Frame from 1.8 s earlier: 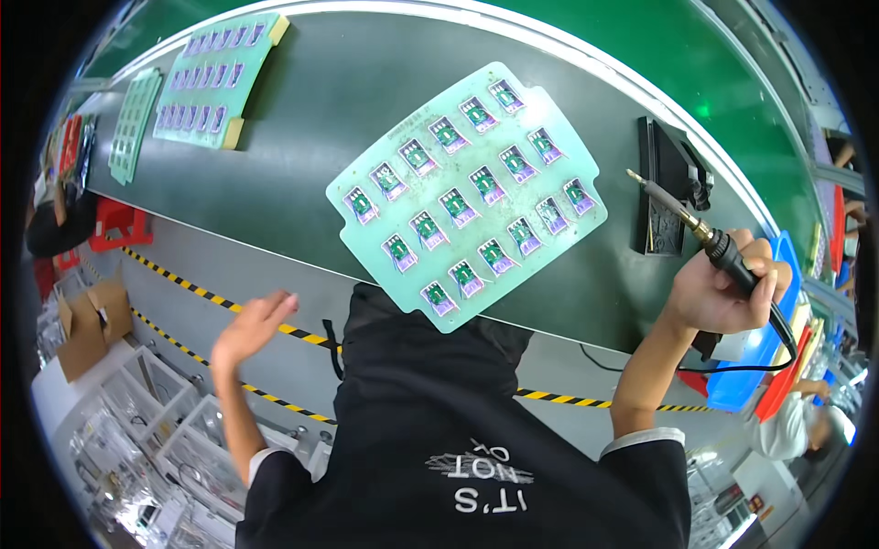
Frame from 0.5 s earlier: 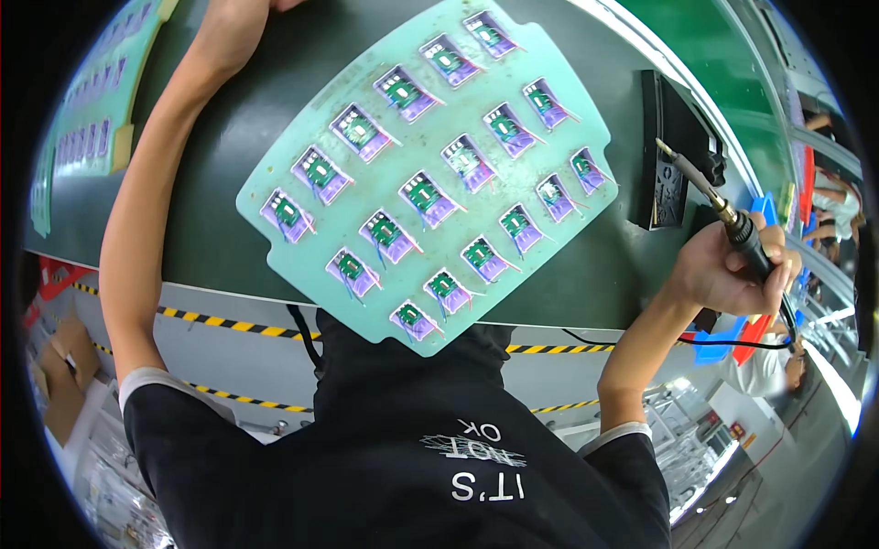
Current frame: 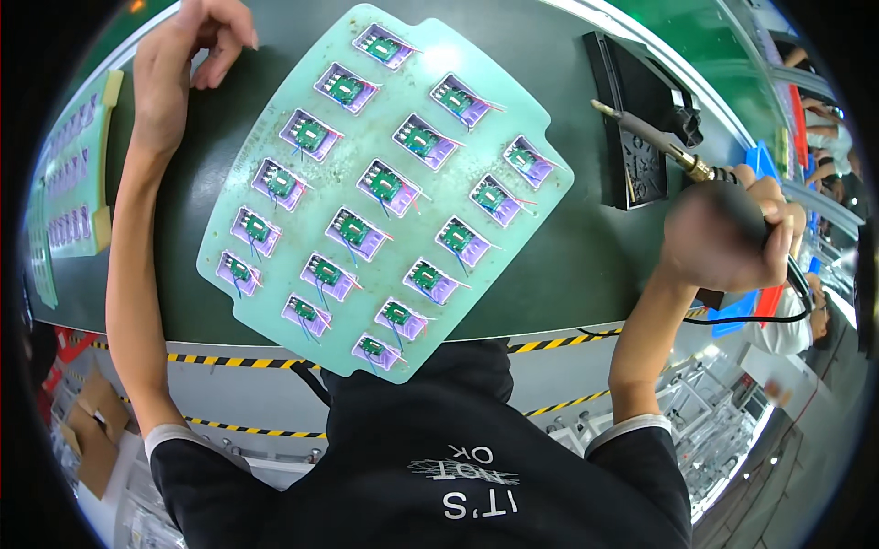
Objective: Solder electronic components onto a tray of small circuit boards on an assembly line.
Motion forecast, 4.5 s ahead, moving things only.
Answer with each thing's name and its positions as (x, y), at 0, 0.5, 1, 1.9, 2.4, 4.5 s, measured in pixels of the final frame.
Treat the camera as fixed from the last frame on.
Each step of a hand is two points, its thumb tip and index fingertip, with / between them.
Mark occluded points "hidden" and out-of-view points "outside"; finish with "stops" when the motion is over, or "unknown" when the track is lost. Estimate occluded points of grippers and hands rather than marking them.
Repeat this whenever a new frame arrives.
soldering iron: (714, 178) (730, 188) (743, 188) (734, 174) (732, 184) (728, 183)
left hand: (185, 13)/(232, 40) (178, 18)/(229, 54) (319, 8)/(315, 40) (327, 13)/(321, 41) (326, 12)/(323, 41) (291, 20)/(288, 45)
right hand: (788, 236)/(771, 225) (796, 241)/(770, 219) (797, 251)/(783, 234) (791, 229)/(773, 218) (791, 233)/(770, 224) (785, 217)/(768, 221)

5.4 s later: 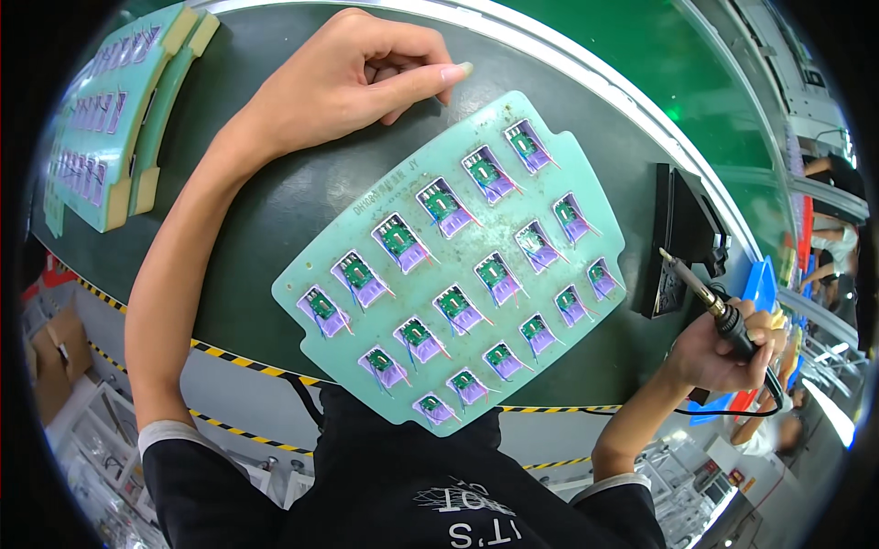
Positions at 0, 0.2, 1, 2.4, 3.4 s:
soldering iron: (728, 320) (728, 318) (727, 322) (702, 269) (684, 254)
yellow tray of circuit boards: (464, 281) (464, 281) (464, 281) (435, 259) (373, 293)
green cover plate with cutouts: (461, 277) (461, 277) (461, 277) (429, 254) (376, 295)
right hand: (771, 350)/(754, 342) (770, 348)/(753, 340) (771, 352)/(754, 343) (730, 291)/(723, 295) (690, 258)/(699, 245)

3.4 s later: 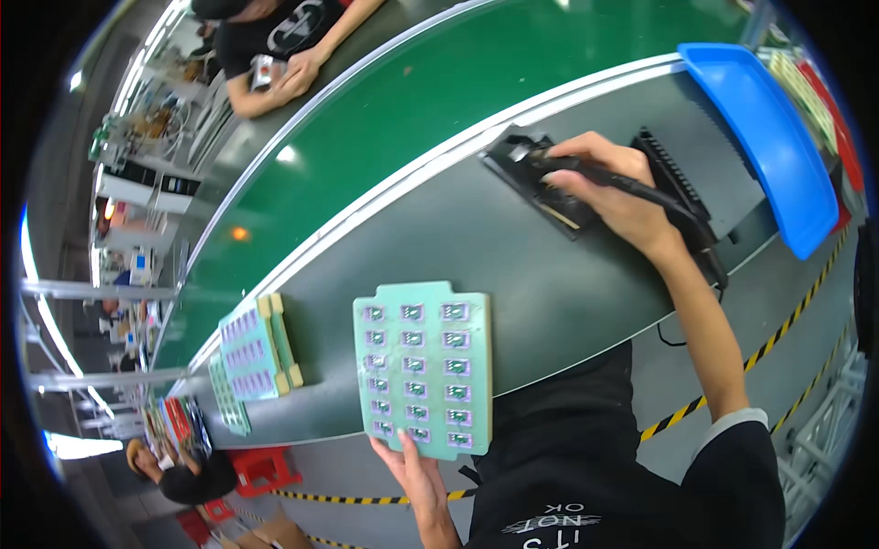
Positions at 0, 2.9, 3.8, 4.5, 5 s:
soldering iron: (584, 169) (553, 149) stops
yellow tray of circuit boards: (419, 368) (395, 89) (394, 98) stops
green cover plate with cutouts: (419, 368) (391, 87) (198, 353) (235, 371) (226, 383)
left hand: (402, 435)/(379, 418) (385, 110)/(404, 117) (183, 421)/(185, 400) (232, 418)/(245, 424) (227, 379)/(251, 377)

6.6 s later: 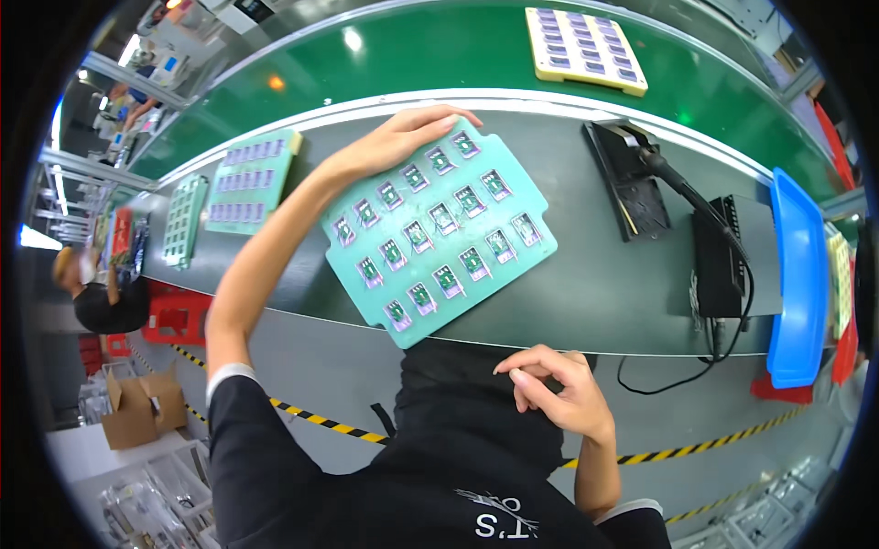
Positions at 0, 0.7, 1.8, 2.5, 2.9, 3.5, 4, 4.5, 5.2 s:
soldering iron: (665, 170) (665, 170) (698, 200) (639, 180) (486, 210) (465, 210) (462, 210) (462, 205) (513, 180)
circuit board tray with teal cover: (437, 226) (471, 252) (485, 261) (474, 254) (448, 258) (454, 269) (456, 269) (454, 268) (435, 244)
left hand: (456, 127)/(475, 131) (433, 144)/(453, 143) (434, 161)/(457, 151) (453, 134)/(475, 130) (421, 134)/(441, 125) (421, 129)/(441, 125) (420, 130)/(440, 127) (420, 128)/(441, 124) (396, 135)/(418, 122)
right hand: (519, 374)/(508, 370) (588, 311)/(597, 294) (777, 242)/(765, 225) (733, 186)/(699, 181) (532, 208)/(551, 212) (497, 203)/(519, 215) (494, 201)/(516, 210) (496, 195)/(519, 205) (559, 160)/(571, 174)

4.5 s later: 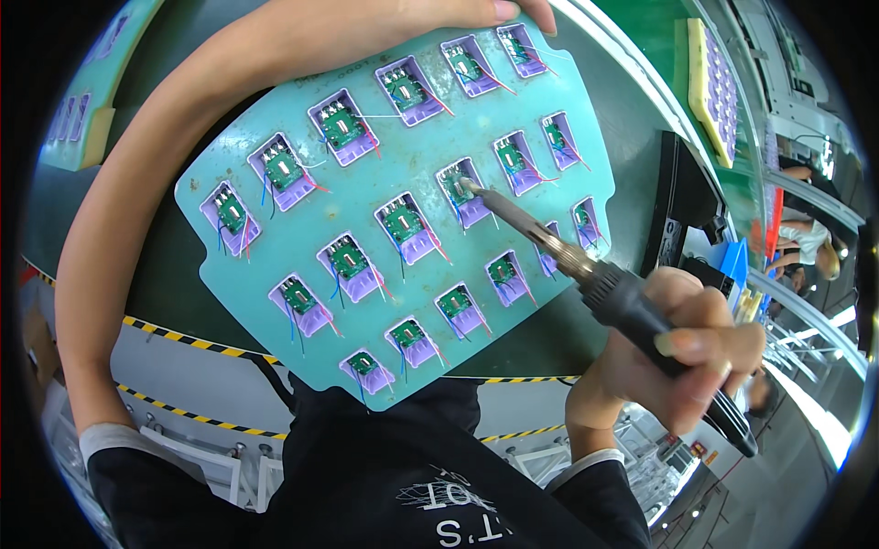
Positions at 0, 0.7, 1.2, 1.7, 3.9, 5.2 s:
soldering iron: (614, 295) (672, 267) (638, 251) hidden (653, 228) (682, 241)
circuit board tray with teal cover: (405, 224) (464, 204) (449, 208) (445, 206) (462, 201) (418, 195)
left hand: (531, 7)/(552, 21) outside/(579, 13) outside/(573, 15) outside/(573, 18) (481, 3)/(555, 25) (476, 22)/(496, 39)
right hand: (707, 378)/(692, 361) (745, 325)/(729, 322) (723, 320)/(701, 302) unknown

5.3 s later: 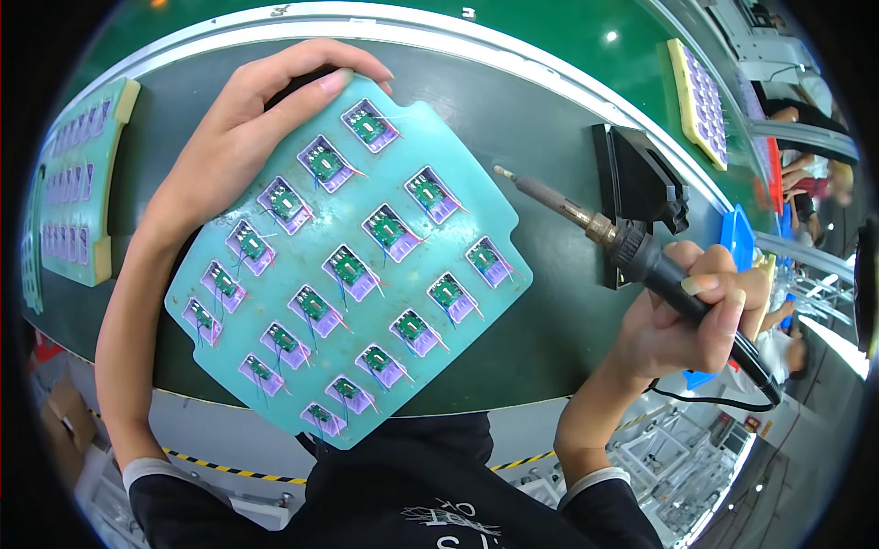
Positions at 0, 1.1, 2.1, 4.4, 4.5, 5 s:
soldering iron: (637, 251) (574, 249) (688, 240) (507, 133) (507, 133) (528, 142)
left hand: (344, 85)/(381, 89) (365, 68)/(400, 74) (345, 64)/(389, 62) unknown
right hand: (739, 300)/(712, 293) (695, 327)/(676, 281) (783, 283)/(751, 279) (641, 121)/(636, 148) (639, 120)/(635, 148) (693, 153)/(670, 161)

